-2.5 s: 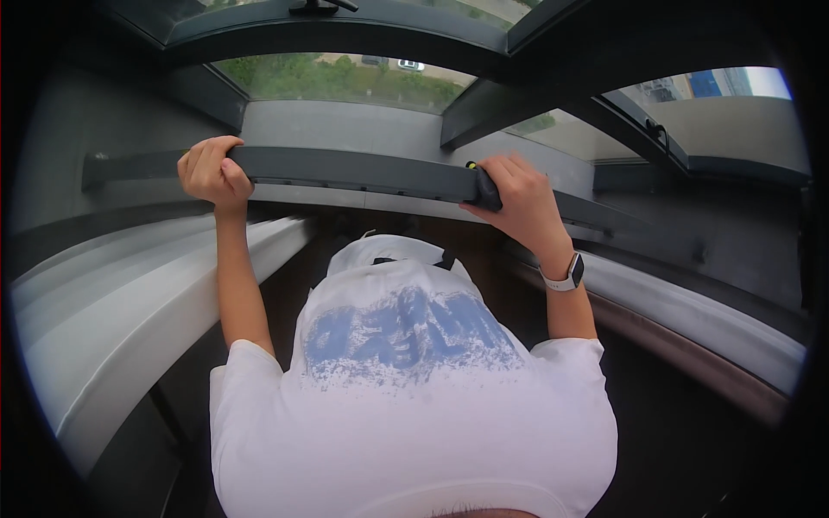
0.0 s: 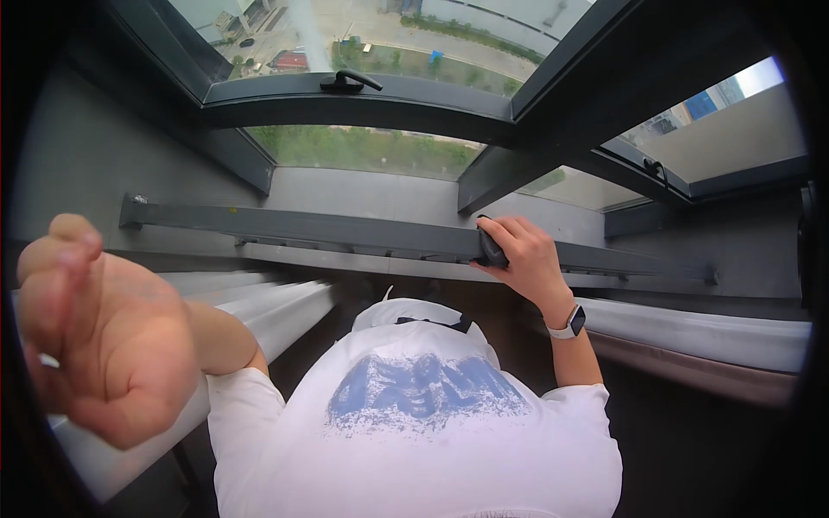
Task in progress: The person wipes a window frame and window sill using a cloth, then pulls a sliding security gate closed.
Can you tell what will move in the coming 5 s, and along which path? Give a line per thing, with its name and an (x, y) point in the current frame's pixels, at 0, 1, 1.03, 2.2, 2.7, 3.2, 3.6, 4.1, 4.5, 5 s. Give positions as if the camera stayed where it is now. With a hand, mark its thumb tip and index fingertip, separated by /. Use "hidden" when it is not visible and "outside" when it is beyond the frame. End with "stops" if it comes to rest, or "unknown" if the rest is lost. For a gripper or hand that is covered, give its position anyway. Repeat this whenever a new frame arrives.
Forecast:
dark gray and yellow cloth: (491, 249) (475, 243) (481, 245) (471, 246) (417, 238) (429, 243) (393, 235) (460, 246) (377, 235) (475, 249)
right hand: (475, 262)/(480, 222) (461, 261)/(463, 225) (466, 261)/(469, 226) (457, 262)/(468, 232) (414, 255)/(429, 227) (419, 259)/(434, 231) (390, 254)/(405, 228) (444, 260)/(459, 236) (377, 251)/(392, 228) (458, 262)/(478, 238)

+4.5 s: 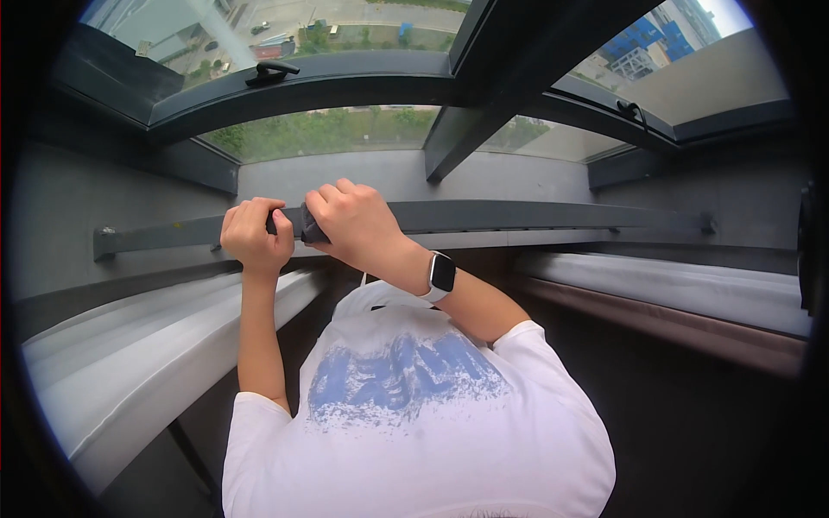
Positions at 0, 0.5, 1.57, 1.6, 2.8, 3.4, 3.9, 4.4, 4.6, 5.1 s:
dark gray and yellow cloth: (312, 223) (418, 220) (436, 222) (422, 221) (316, 223) (445, 218) (381, 219) (459, 219) (358, 225) (411, 217)
right hand: (317, 239)/(326, 213) (403, 237)/(419, 208) (423, 241)/(431, 207) (408, 242)/(417, 208) (324, 242)/(322, 204) (423, 235)/(438, 202) (372, 238)/(387, 207) (443, 237)/(453, 201) (358, 243)/(364, 209) (397, 234)/(406, 203)

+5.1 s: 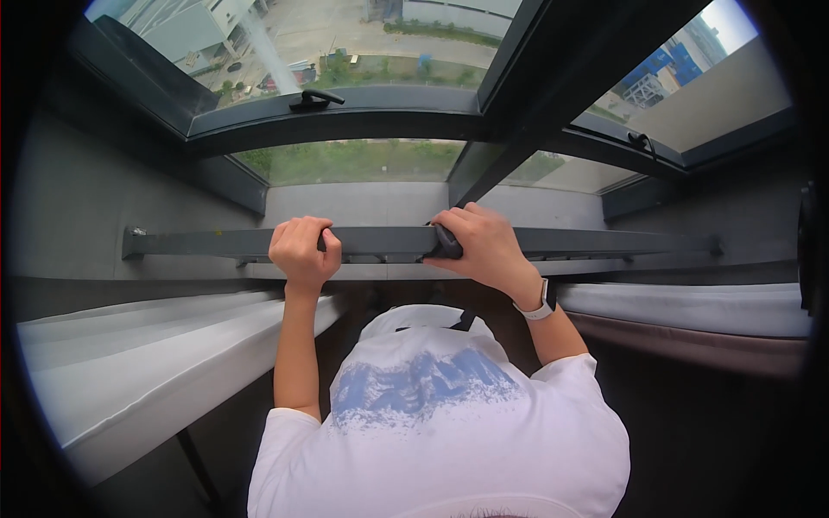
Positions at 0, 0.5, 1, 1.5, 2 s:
dark gray and yellow cloth: (446, 242) (399, 242) (445, 238) (462, 244) (460, 228)
left hand: (323, 230)/(326, 225) (336, 230)/(335, 226) (337, 229)/(337, 227) (331, 228)/(331, 224) (471, 206)/(468, 184)
right hand: (432, 257)/(441, 229) (391, 260)/(398, 226) (426, 258)/(434, 225) (445, 258)/(463, 225) (438, 270)/(444, 265)

